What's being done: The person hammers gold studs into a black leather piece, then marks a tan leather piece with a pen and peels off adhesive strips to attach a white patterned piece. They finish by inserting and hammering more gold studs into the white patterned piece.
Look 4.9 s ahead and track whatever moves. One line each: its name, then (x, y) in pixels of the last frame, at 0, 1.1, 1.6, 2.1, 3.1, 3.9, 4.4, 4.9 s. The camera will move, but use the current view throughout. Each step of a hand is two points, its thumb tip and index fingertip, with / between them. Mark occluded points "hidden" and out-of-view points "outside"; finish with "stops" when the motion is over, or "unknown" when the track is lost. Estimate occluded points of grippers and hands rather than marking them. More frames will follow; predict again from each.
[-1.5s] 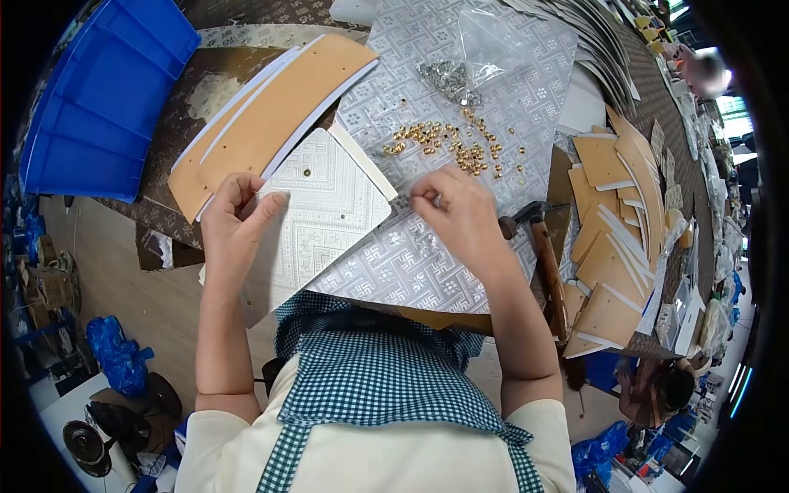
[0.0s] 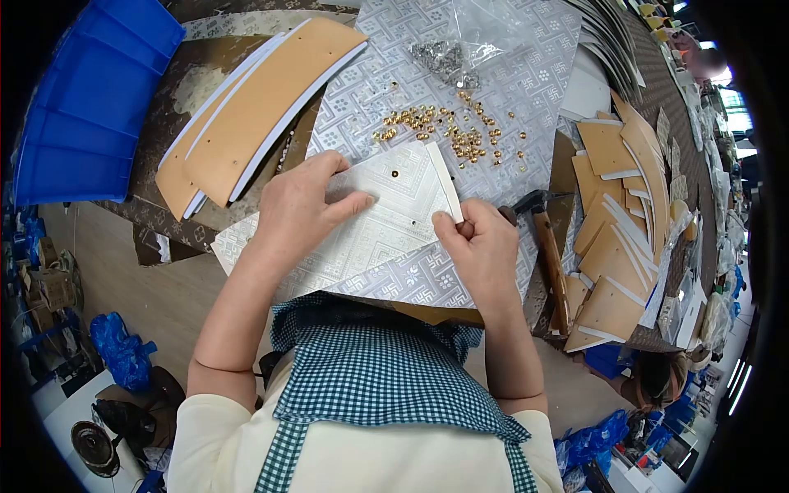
white patterned leather panel with tan back: (351, 224) (349, 238) (344, 232) (342, 238) (344, 239) (446, 209) (422, 161) hidden
wooden-handled hammer: (547, 253) (547, 253) (547, 253) (540, 243) (488, 258) (555, 272) stops
gold stud: hidden hidden (413, 221) (413, 221) (413, 221) (516, 145) (484, 69) hidden
left hand: (366, 199)/(341, 172) (366, 203)/(339, 173) (367, 202)/(340, 174) (364, 203)/(339, 175) (368, 204)/(342, 175) (412, 215)/(420, 199) (369, 223)/(381, 202) unknown
right hand: (441, 219)/(460, 229) (413, 181)/(416, 178) (456, 223)/(464, 217) (538, 277)/(553, 262) (489, 292)/(503, 286) (489, 213)/(475, 195) (539, 213)/(506, 188) (498, 208)/(484, 194)

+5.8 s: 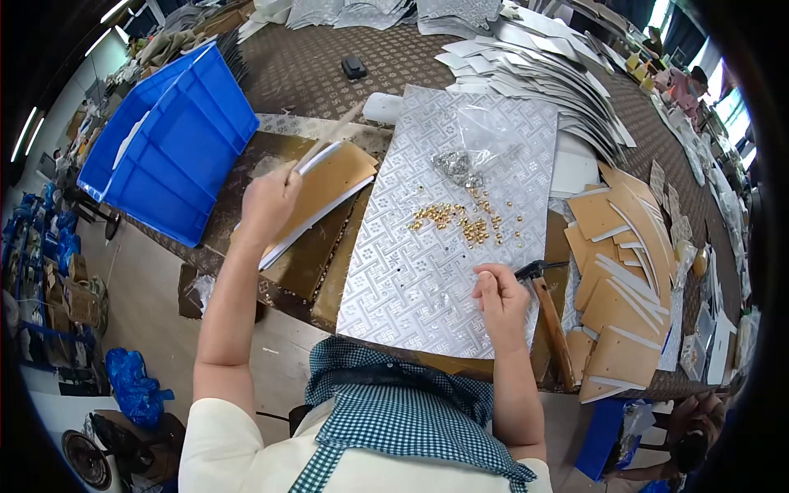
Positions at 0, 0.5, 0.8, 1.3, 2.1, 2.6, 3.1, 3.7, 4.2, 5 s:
white patterned leather panel with tan back: (308, 157) (377, 211) (483, 257) (442, 269) (389, 245) (397, 275) (427, 288) (451, 274) (483, 277) (439, 272)
blue pen: hidden hidden hidden (667, 341) (667, 341) (667, 341) (669, 334) (677, 352) (582, 361) (540, 342)
left hand: (293, 174)/(291, 165) (335, 228)/(351, 241) (404, 253)/(454, 253) (431, 290)/(443, 271) (385, 262)/(372, 229) (381, 270)/(384, 249) (420, 296)/(411, 262) (450, 289)/(429, 250) (487, 310)/(473, 266) (467, 332)/(469, 301)
right hand: (482, 274)/(476, 273) (437, 307)/(450, 270) (491, 323)/(492, 288) (483, 324)/(456, 304) (504, 346)/(504, 333) (629, 357)/(627, 355) (666, 342)/(666, 346) (672, 364)/(671, 360) (578, 372)/(586, 365) (537, 352)/(549, 347)

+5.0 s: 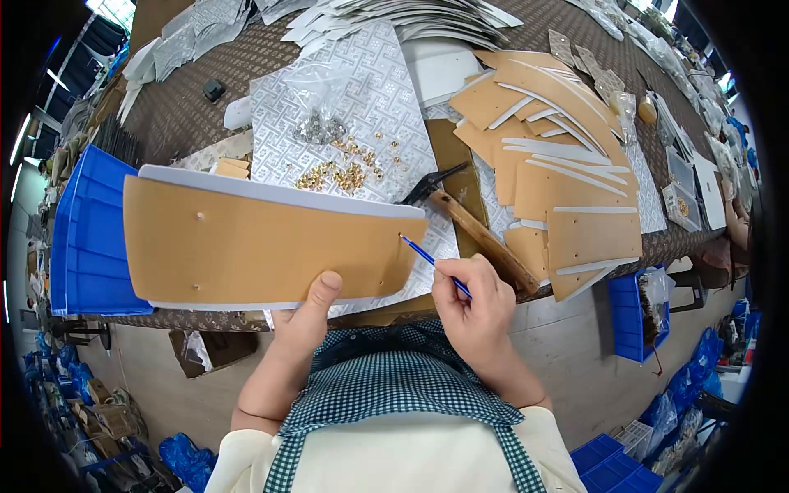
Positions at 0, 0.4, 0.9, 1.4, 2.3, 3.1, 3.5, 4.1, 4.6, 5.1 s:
white patterned leather panel with tan back: (271, 240) (284, 226) (284, 227) (280, 221) (287, 219) (278, 189) (268, 200) (280, 179) (316, 180) (317, 187)
blue pen: (433, 263) (426, 270) (428, 271) (430, 274) (389, 274) (569, 234) (653, 213) (647, 209) stops
left hand: (330, 284)/(320, 253) (322, 262)/(314, 237) (308, 259)/(293, 231) (315, 256)/(300, 230) (305, 239)/(299, 215) (302, 234)/(305, 225) (291, 238)/(294, 227) (307, 225)/(315, 218) (328, 237)/(348, 223) (324, 245)/(346, 234)
right hand: (439, 274)/(443, 265) (424, 276)/(425, 267) (425, 281)/(430, 269) (422, 283)/(426, 270) (396, 295)/(403, 285) (577, 247)/(579, 239) (653, 225)/(652, 217) (656, 187)/(660, 180) (444, 241)/(421, 206) (416, 255)/(406, 232)

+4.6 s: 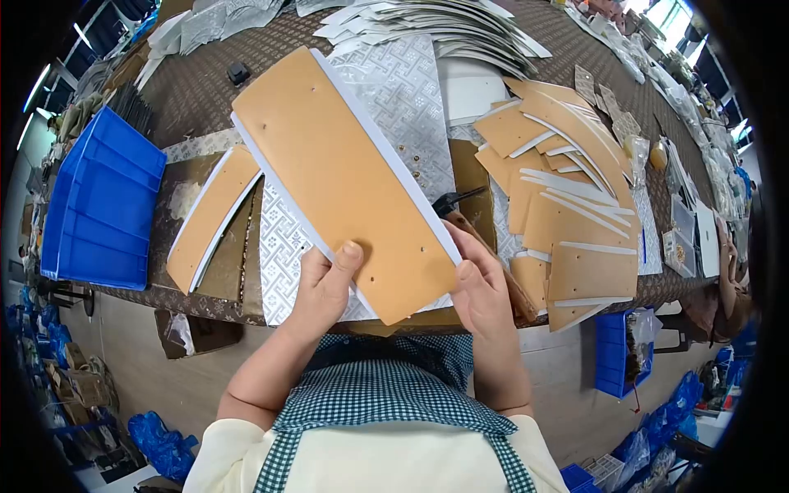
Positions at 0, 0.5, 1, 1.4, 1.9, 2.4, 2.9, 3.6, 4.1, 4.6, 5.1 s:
white patterned leather panel with tan back: (345, 185) (343, 191) (325, 202) (312, 209) (261, 221) (269, 249) (274, 258) (300, 234) (307, 276) (295, 322) (291, 323)
left hand: (350, 244)/(369, 232) (343, 251)/(364, 242) (324, 237)/(346, 231) (309, 240)/(331, 232) (248, 245)/(260, 227) (246, 265)/(272, 246) (256, 271)/(280, 256) (294, 257)/(308, 240) (286, 251)/(281, 218) (312, 303)/(298, 295) (306, 307)/(293, 301)
right hand: (463, 264)/(443, 226) (434, 273)/(424, 249) (434, 290)/(433, 261) (381, 308)/(375, 297) (374, 323)/(365, 309) (338, 342)/(339, 337) (331, 346)/(329, 344) (375, 276)/(364, 243) (377, 288)/(370, 273) (377, 232)/(377, 217) (343, 170)/(329, 158)

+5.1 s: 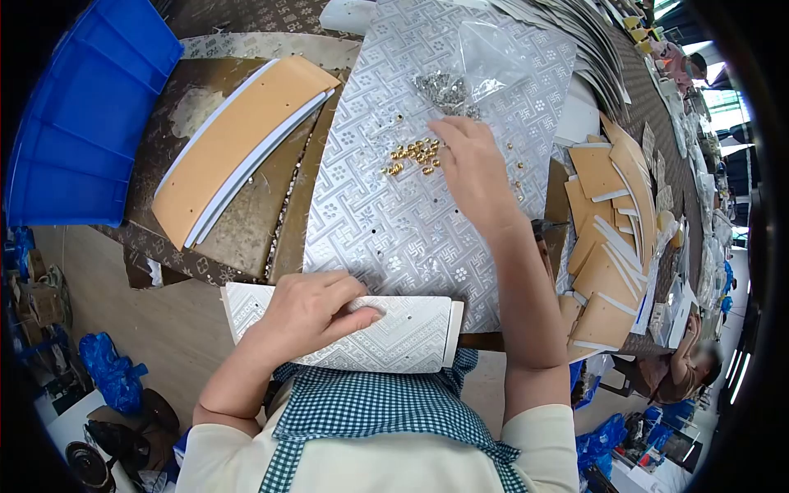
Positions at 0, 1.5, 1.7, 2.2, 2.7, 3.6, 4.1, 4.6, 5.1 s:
white patterned leather panel with tan back: (349, 333) (352, 340) (351, 343) (353, 332) (343, 339) (362, 306) stops
gold stud: hidden (438, 229) (434, 242) (423, 273) (423, 273) hidden hidden hidden hidden
left hand: (375, 317)/(352, 302) (377, 328)/(354, 315) (374, 332)/(353, 319) (383, 316)/(361, 303) (368, 324)/(343, 311) (389, 283)/(369, 271) stops
right hand: (451, 150)/(437, 127) (445, 244)/(448, 238) (433, 270)/(434, 265) (458, 282)/(463, 281) (437, 279)/(441, 274) (454, 281)/(477, 291) (452, 278)/(476, 290) (475, 246)/(481, 245) (443, 212)/(445, 210)

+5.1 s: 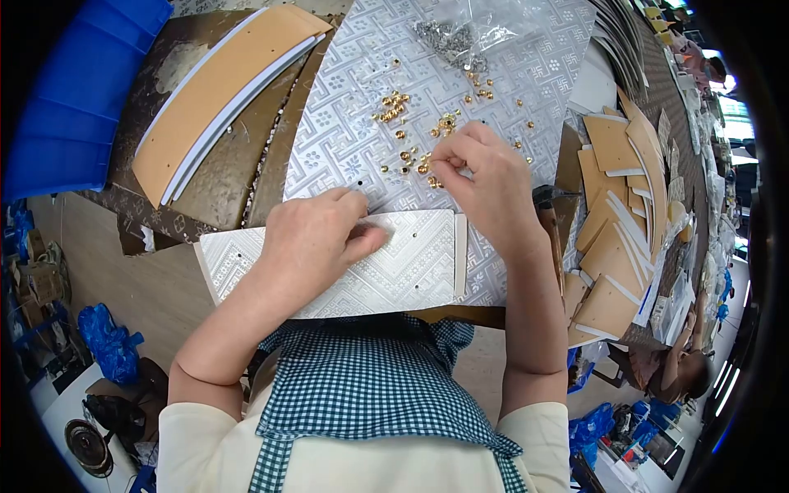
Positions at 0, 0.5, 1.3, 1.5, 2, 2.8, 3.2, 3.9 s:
white patterned leather panel with tan back: (339, 265) (336, 268) (334, 271) (330, 269) (328, 269) (330, 271) (307, 212) (350, 230)
wooden-handled hammer: (551, 240) (551, 240) (571, 266) (582, 323) (495, 287) (566, 258) stops
gold stud: hidden (414, 235) (413, 235) (413, 235) (407, 237) (396, 240) (306, 158) (388, 181)
left hand: (378, 237)/(351, 223) (377, 237)/(350, 223) (377, 237)/(348, 224) (378, 236)/(347, 225) (379, 236)/(351, 224) (360, 246)/(333, 234) (273, 179)/(247, 197) (347, 194)/(317, 197)
right hand: (441, 165)/(443, 162) (424, 235)/(427, 232) (549, 297)/(569, 287) (534, 324)/(557, 301) (482, 310)/(495, 289) (461, 188)/(463, 182) (430, 230)/(432, 225) (446, 230)/(460, 229)

